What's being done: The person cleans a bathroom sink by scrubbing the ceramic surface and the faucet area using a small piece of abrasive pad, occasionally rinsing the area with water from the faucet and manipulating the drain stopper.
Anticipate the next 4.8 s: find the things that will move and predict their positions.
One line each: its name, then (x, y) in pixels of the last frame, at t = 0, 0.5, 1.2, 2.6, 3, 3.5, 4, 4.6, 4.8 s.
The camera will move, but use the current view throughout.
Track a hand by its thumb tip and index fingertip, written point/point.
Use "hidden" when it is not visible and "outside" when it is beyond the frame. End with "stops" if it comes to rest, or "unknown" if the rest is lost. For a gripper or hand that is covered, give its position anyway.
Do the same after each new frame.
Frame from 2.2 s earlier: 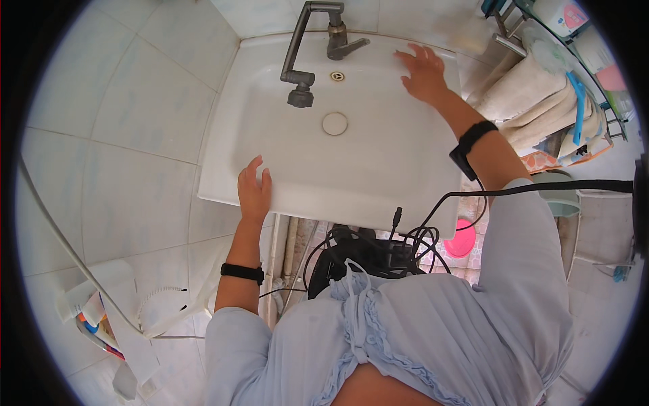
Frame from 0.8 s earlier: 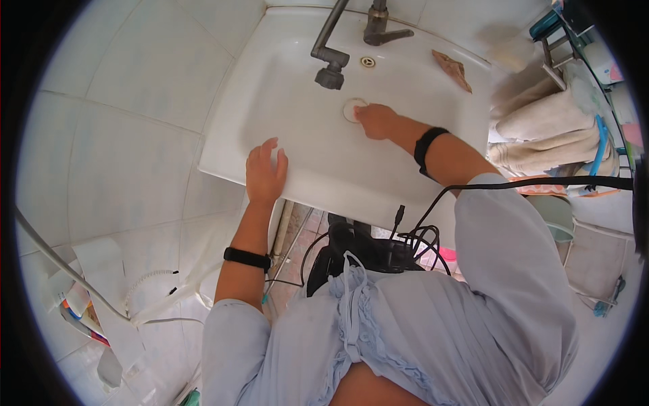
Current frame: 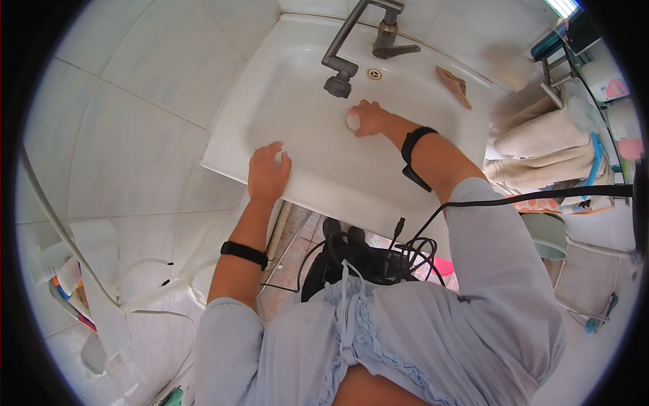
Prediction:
right hand: (358, 133)/(352, 111) (359, 134)/(353, 108) (367, 131)/(355, 114) (375, 141)/(366, 133) (380, 116)/(367, 107) (353, 124)/(362, 120) (359, 134)/(366, 123) (364, 134)/(356, 111) (363, 136)/(354, 112)

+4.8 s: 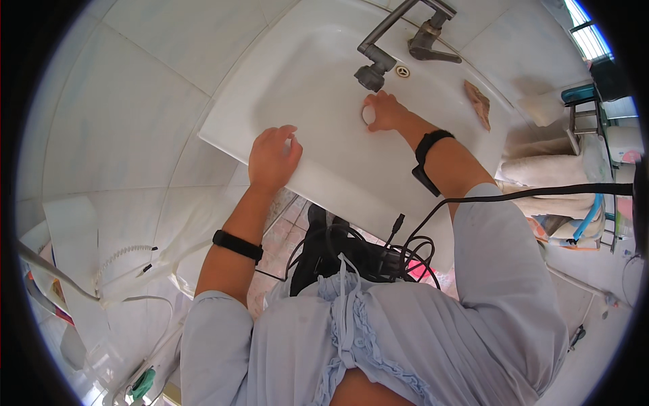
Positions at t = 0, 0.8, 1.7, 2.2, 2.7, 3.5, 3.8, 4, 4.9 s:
round white drain stopper: (370, 114) (372, 114) (377, 115) (377, 115) (377, 115) (377, 115) (377, 115) (376, 113) (403, 117)
left hand: (293, 141)/(293, 131) (295, 141)/(294, 134) (293, 137)/(294, 129) (288, 128)/(291, 121) (295, 128)/(302, 118) (300, 130)/(301, 120) (297, 133)/(297, 124) (297, 137)/(296, 128) (295, 139)/(296, 133)
right hand: (371, 130)/(366, 103) (375, 130)/(370, 105) (405, 100)/(398, 92) (471, 195)/(465, 176) (458, 246)/(456, 231) (422, 192)/(418, 176) (392, 144)/(388, 128) (379, 130)/(375, 112) (400, 133)/(395, 106)

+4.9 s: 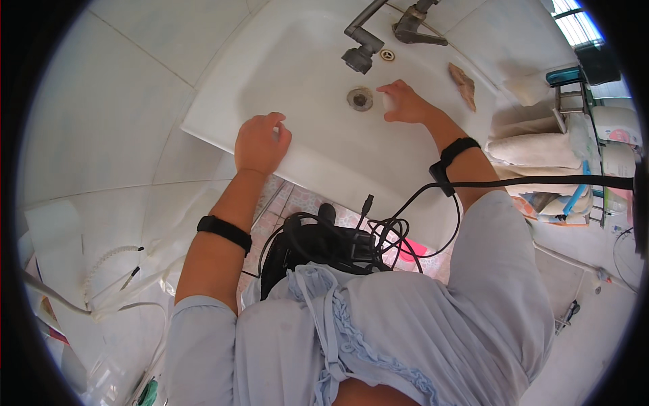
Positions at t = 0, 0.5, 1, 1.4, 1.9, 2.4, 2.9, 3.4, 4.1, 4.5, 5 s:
round white drain stopper: (388, 100) (380, 95) (378, 95) (377, 95) (385, 95) (417, 121) (431, 131) (421, 115) (467, 126) (476, 142) (448, 132)
left hand: (281, 126)/(281, 120) (281, 127)/(280, 120) (281, 128)/(281, 122) (283, 127)/(282, 121) (281, 127)/(281, 121) (278, 124)/(278, 117) (272, 121)/(274, 114) (274, 122)/(275, 114) (358, 121)/(372, 100) (437, 163)/(466, 151) (350, 130)/(366, 115)
right hand: (386, 117)/(379, 90) (377, 111)/(368, 83) (376, 109)/(368, 81) (382, 97)/(372, 82) (407, 91)/(371, 75) (431, 125)/(404, 86) (444, 137)/(424, 90) (428, 134)/(415, 113) (494, 108)/(464, 86) (509, 126)/(477, 95) (468, 113)/(443, 95)

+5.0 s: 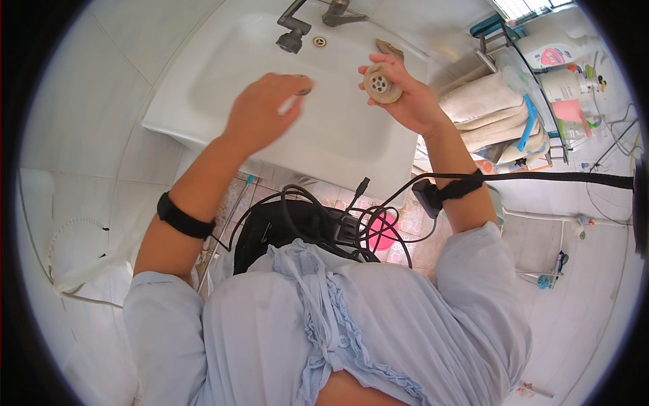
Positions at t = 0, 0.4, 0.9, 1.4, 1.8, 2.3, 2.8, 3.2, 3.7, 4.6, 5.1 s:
round white drain stopper: (382, 83) (331, 86) (305, 92) (306, 92) (304, 95) (303, 96) (304, 96) (305, 98) (305, 93) stops
left hand: (296, 97)/(308, 81) (236, 110)/(235, 104) (237, 118)/(235, 114) (237, 117)/(235, 117) (236, 118)/(234, 118) (237, 121)/(234, 121) (236, 120)/(235, 121) (239, 122)/(236, 122) (242, 116)/(240, 119) stops
right hand: (396, 63)/(372, 57) (326, 87)/(319, 77) (314, 103)/(302, 82) (313, 102)/(299, 80) (314, 105)/(294, 86) (310, 109)/(297, 88) (306, 99)/(305, 87) (306, 104)/(313, 97) (328, 96)/(327, 91) (331, 97)/(316, 84) (322, 101)/(306, 90)

